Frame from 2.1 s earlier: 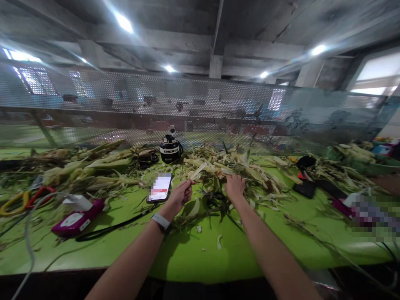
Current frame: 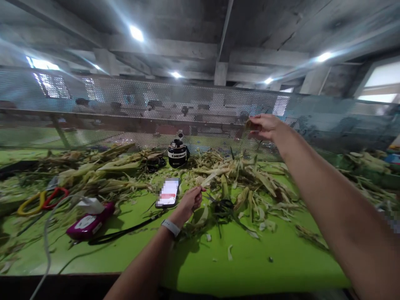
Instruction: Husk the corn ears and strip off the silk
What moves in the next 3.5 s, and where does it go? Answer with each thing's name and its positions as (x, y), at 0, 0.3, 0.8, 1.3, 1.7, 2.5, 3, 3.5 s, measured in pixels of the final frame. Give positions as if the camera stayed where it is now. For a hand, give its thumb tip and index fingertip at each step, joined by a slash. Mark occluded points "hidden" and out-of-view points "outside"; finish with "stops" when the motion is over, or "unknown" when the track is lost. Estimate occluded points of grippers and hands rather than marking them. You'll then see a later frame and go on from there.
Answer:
pale corn husk bundle: (210, 178) (209, 177) (209, 182) (212, 179) (201, 168) (213, 182) (215, 183) (225, 206)
thin green husk strip: (245, 133) (241, 139) (216, 188) (225, 188) (235, 178) (215, 193) (216, 196) (226, 194)
left hand: (204, 187)/(204, 192) (202, 183)/(202, 188) (205, 185)/(206, 190) (207, 186)/(205, 190) (194, 180)/(193, 181) (207, 190)/(207, 191) (209, 192)/(210, 194) (216, 209)/(216, 217)
right hand: (246, 121)/(252, 120) (241, 125)/(246, 124) (215, 175)/(219, 175) (224, 178)/(228, 181) (259, 171)/(260, 173) (218, 195)/(220, 198) (222, 198)/(221, 200) (228, 192)/(229, 194)

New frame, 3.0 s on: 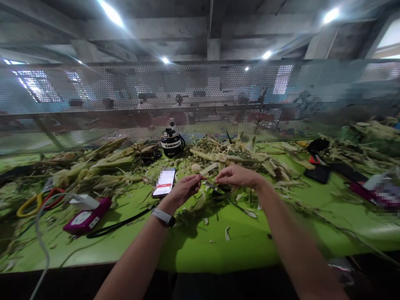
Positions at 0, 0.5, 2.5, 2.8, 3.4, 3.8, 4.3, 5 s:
pale corn husk bundle: (209, 168) (219, 190) (218, 174) (198, 185) (206, 168) (205, 167) (206, 169) (207, 171)
thin green husk strip: (211, 181) (220, 178) hidden hidden hidden hidden hidden (238, 192)
left hand: (203, 178)/(205, 180) (210, 194)/(211, 201) (202, 177)/(199, 183) (198, 175)/(195, 179) (197, 174)/(193, 179) (198, 173)/(192, 180) (195, 176)/(195, 179) (198, 170)/(196, 176)
right hand: (215, 182)/(216, 185) (221, 175)/(223, 178) (200, 184)/(207, 187) (201, 183)/(204, 187) (203, 175)/(207, 177) (203, 171)/(208, 175) (203, 178)/(205, 183) (204, 189)/(205, 188)

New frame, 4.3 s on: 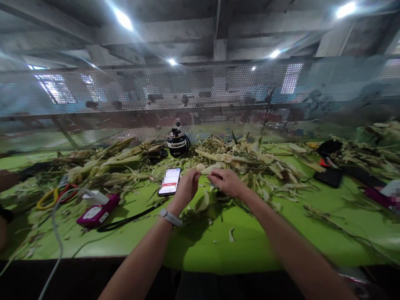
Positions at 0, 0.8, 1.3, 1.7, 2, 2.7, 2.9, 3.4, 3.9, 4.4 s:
thin green husk strip: hidden (243, 193) (243, 192) (245, 186) (256, 174) hidden hidden hidden hidden hidden
left hand: (200, 176)/(200, 179) (203, 170)/(201, 175) (201, 169)/(199, 173) (196, 167)/(193, 169) (195, 167)/(191, 169) (201, 168)/(198, 174) (203, 169)/(200, 173) (202, 170)/(199, 175) stops
right hand: (208, 178)/(210, 183) (209, 189)/(209, 187) (208, 191)/(202, 189) (226, 189)/(210, 179) (247, 150)/(227, 157) (203, 181)/(201, 174) (206, 178)/(204, 175) (207, 176)/(203, 174) (206, 180)/(201, 173) (206, 180)/(206, 185)

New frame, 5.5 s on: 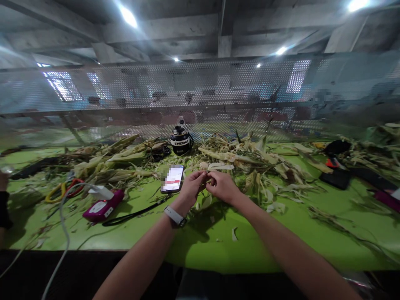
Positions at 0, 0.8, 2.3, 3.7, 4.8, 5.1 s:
pale corn husk bundle: (216, 167) (212, 175) (220, 191) (216, 192) (209, 199) (210, 198)
left hand: (210, 173)/(208, 174) (212, 175)/(211, 171) (221, 186)/(219, 185) (215, 180)/(212, 179) (221, 189)/(218, 178) (218, 185)/(214, 184)
right hand: (208, 185)/(206, 183) (209, 170)/(212, 175) (214, 167)/(218, 171) (216, 168)/(221, 171) (215, 169)/(220, 174) (213, 172)/(219, 176)

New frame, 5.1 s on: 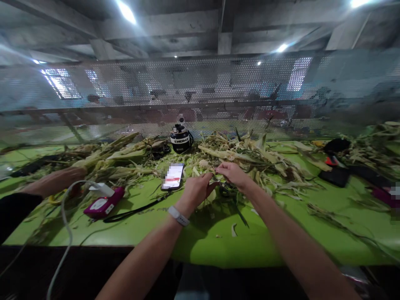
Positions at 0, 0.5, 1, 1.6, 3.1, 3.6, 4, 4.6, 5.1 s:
pale corn husk bundle: (210, 195) (211, 193) (211, 192) (210, 190) (211, 182) (208, 179) (217, 177) stops
left hand: (218, 183)/(214, 181) (220, 183)/(215, 186) (220, 179)/(214, 184) (216, 176)/(211, 178) (212, 175)/(208, 172) (208, 176)/(209, 171) (211, 177)/(213, 174) stops
right hand: (213, 169)/(219, 173) (214, 171)/(220, 174) (218, 168)/(220, 170) (217, 181)/(218, 184) (210, 183)/(212, 177) (215, 181)/(214, 180) (215, 175)/(216, 170) (216, 174)/(212, 173) (216, 177)/(221, 179)

